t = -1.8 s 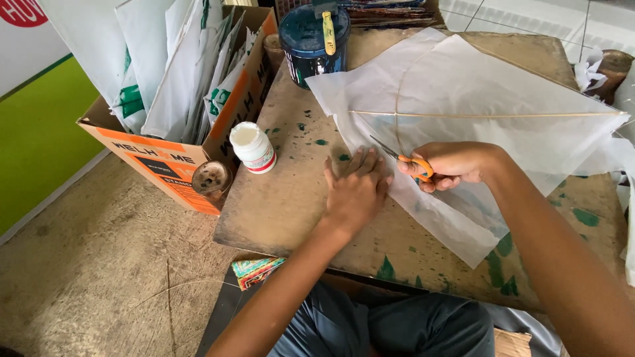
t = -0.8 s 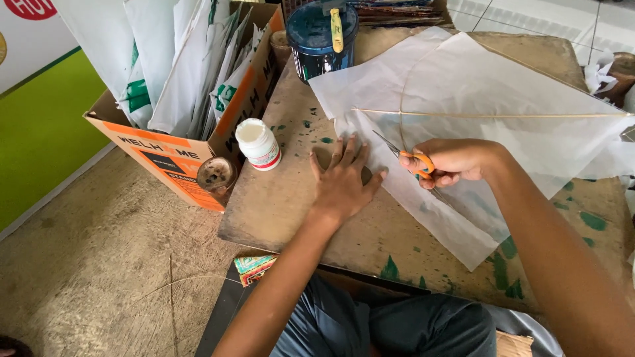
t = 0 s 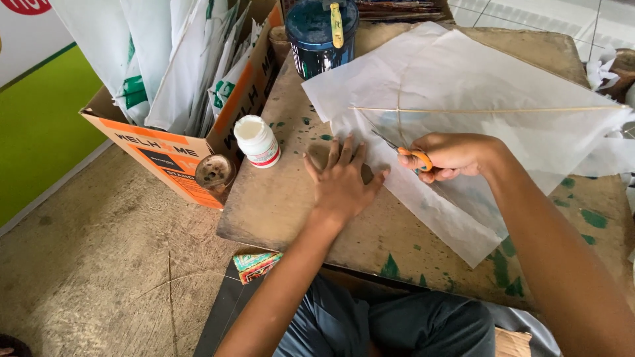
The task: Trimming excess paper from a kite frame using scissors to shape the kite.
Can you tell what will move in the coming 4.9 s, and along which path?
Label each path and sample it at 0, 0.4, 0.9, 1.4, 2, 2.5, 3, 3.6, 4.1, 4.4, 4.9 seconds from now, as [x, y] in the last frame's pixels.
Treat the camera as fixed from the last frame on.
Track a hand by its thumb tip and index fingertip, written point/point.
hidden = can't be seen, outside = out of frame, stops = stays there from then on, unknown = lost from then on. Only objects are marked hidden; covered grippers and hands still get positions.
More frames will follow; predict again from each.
orange-handled scissors: [405, 153] [407, 153] [455, 115] [491, 138] [430, 181] [445, 174] [451, 168] [448, 182] [427, 169] [420, 168] [413, 168]
white paper kite with bamboo frame: [466, 119] [466, 116] [467, 119] [494, 139] [491, 143] [490, 139] [489, 138] [489, 138] [489, 138] [482, 138] [480, 140]
long white paper strip: [437, 216] [438, 213] [425, 222] [443, 236] [443, 249] [415, 250] [428, 248] [434, 245] [428, 247] [422, 242] [446, 241]
left hand: [385, 172]/[365, 145] [392, 181]/[364, 147] [383, 167]/[370, 153] [393, 173]/[382, 159] [393, 181]/[377, 152] [382, 167]/[377, 146] [370, 180]/[388, 157] [387, 191]/[400, 183] [384, 205]/[398, 179] [379, 162]/[361, 161] [394, 181]/[363, 142]
right hand: [391, 162]/[416, 165] [398, 160]/[421, 167] [442, 136]/[448, 146] [475, 149]/[488, 149] [436, 184]/[453, 207] [452, 182]/[448, 189] [470, 179]/[422, 171] [452, 182]/[467, 195] [425, 169]/[446, 182] [418, 173]/[440, 177] [405, 169]/[429, 178]

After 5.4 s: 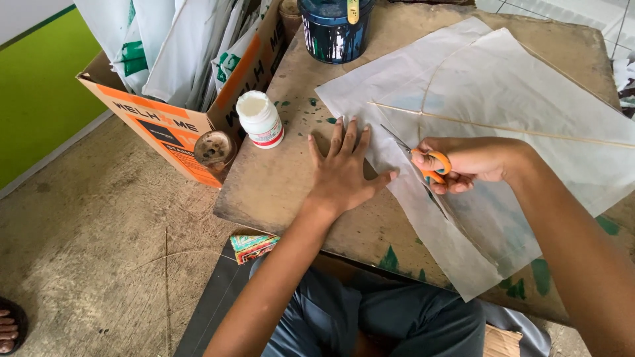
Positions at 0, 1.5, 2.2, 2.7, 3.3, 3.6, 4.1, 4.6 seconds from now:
orange-handled scissors: [417, 159] [411, 154] [408, 150] [408, 147] [405, 145] [400, 140] [399, 139] [395, 136]
right hand: [409, 164]/[431, 168] [399, 151]/[411, 167] [393, 150]/[410, 164] [394, 144]/[410, 159] [395, 151]/[412, 157] [384, 141]/[407, 155] [385, 144]/[408, 153] [381, 143]/[402, 148]

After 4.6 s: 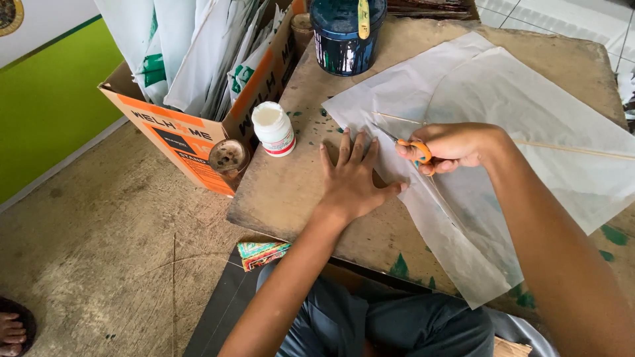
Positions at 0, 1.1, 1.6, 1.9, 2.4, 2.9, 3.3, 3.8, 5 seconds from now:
orange-handled scissors: [405, 145] [399, 138] [413, 147] [461, 125] [479, 134] [485, 144] [497, 158] [425, 171] [406, 153]
white paper kite with bamboo frame: [492, 145] [488, 142] [493, 145] [494, 143] [498, 145] [500, 152] [507, 161] [505, 161] [502, 159]
long white paper strip: [444, 246] [445, 246] [435, 245] [436, 242] [434, 243] [436, 251] [441, 263] [445, 268] [443, 256]
left hand: [402, 186]/[377, 143] [400, 185]/[379, 146] [374, 154]/[363, 142] [393, 169]/[370, 139] [386, 165]/[373, 141] [382, 166]/[376, 146] [383, 165]/[377, 144] [380, 164]/[367, 144] [382, 171]/[373, 146]
right hand: [391, 151]/[411, 157] [385, 143]/[408, 151] [404, 154]/[418, 161] [475, 137]/[451, 121] [463, 156]/[460, 125] [473, 164]/[465, 134] [485, 183]/[476, 146] [420, 168]/[427, 190] [393, 150]/[413, 166]

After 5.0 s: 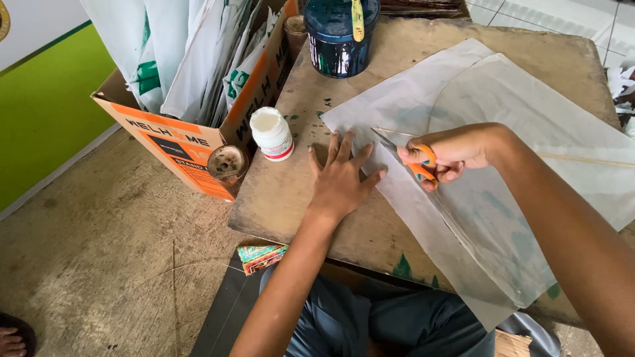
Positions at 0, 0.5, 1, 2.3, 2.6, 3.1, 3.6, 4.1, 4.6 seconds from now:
orange-handled scissors: [405, 154] [405, 151] [403, 151] [392, 144] [393, 145] [388, 141] [384, 138] [383, 134] [380, 134]
white paper kite with bamboo frame: [500, 157] [501, 158] [502, 156] [491, 155] stops
right hand: [392, 151]/[412, 166] [391, 151]/[411, 165] [391, 158]/[410, 165] [379, 150]/[405, 157] [382, 159]/[402, 155] [371, 154]/[399, 156] [368, 147]/[394, 152] stops

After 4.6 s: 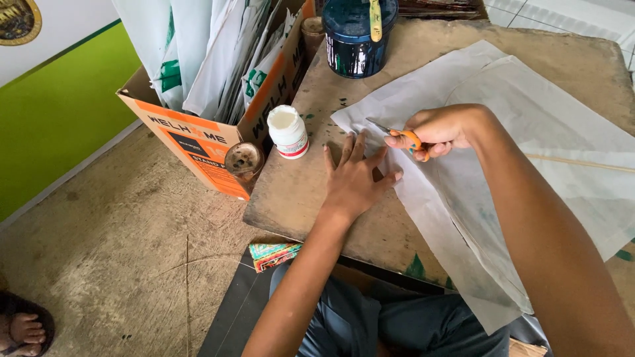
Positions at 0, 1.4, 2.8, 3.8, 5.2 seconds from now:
orange-handled scissors: [395, 134] [389, 121] [384, 121] [376, 108] [399, 88]
long white paper strip: [450, 254] [457, 251] [419, 214] [411, 204] [411, 185]
left hand: [398, 175]/[387, 150] [399, 175]/[388, 150] [377, 148]/[345, 116] [378, 145]/[346, 116] [383, 127]/[354, 146]
right hand: [380, 147]/[407, 148] [367, 132]/[399, 135] [366, 132]/[392, 136] [359, 118]/[383, 124] [388, 91]/[395, 105]

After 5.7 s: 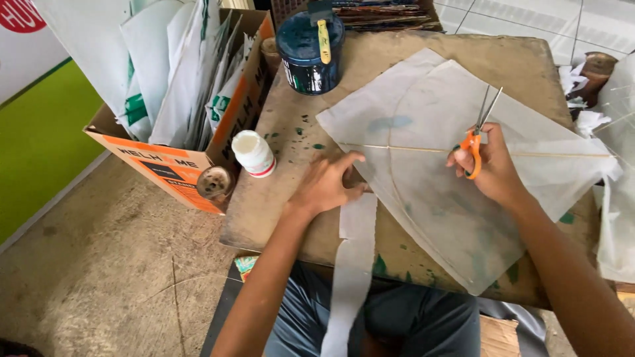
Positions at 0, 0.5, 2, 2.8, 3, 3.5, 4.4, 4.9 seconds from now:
orange-handled scissors: [475, 133] [490, 137] [542, 126] [539, 150] [543, 153] [508, 151] [507, 159] [521, 160]
white paper kite with bamboo frame: [451, 159] [456, 160] [424, 176] [448, 198] [444, 203] [434, 204] stops
long white paper strip: [352, 268] [315, 231] stops
left hand: [360, 188]/[364, 158] [425, 198]/[406, 164] [367, 198]/[379, 152] [440, 239]/[451, 187] [422, 238]/[450, 194] [456, 202]/[438, 163] [467, 211]/[448, 166] [466, 211]/[448, 167]
right hand: [456, 152]/[468, 130] [469, 160]/[480, 131] [508, 143]/[534, 108] [506, 180]/[512, 135] [511, 179]/[515, 137] [474, 175]/[496, 134] [473, 179]/[494, 144] [482, 181]/[502, 145]

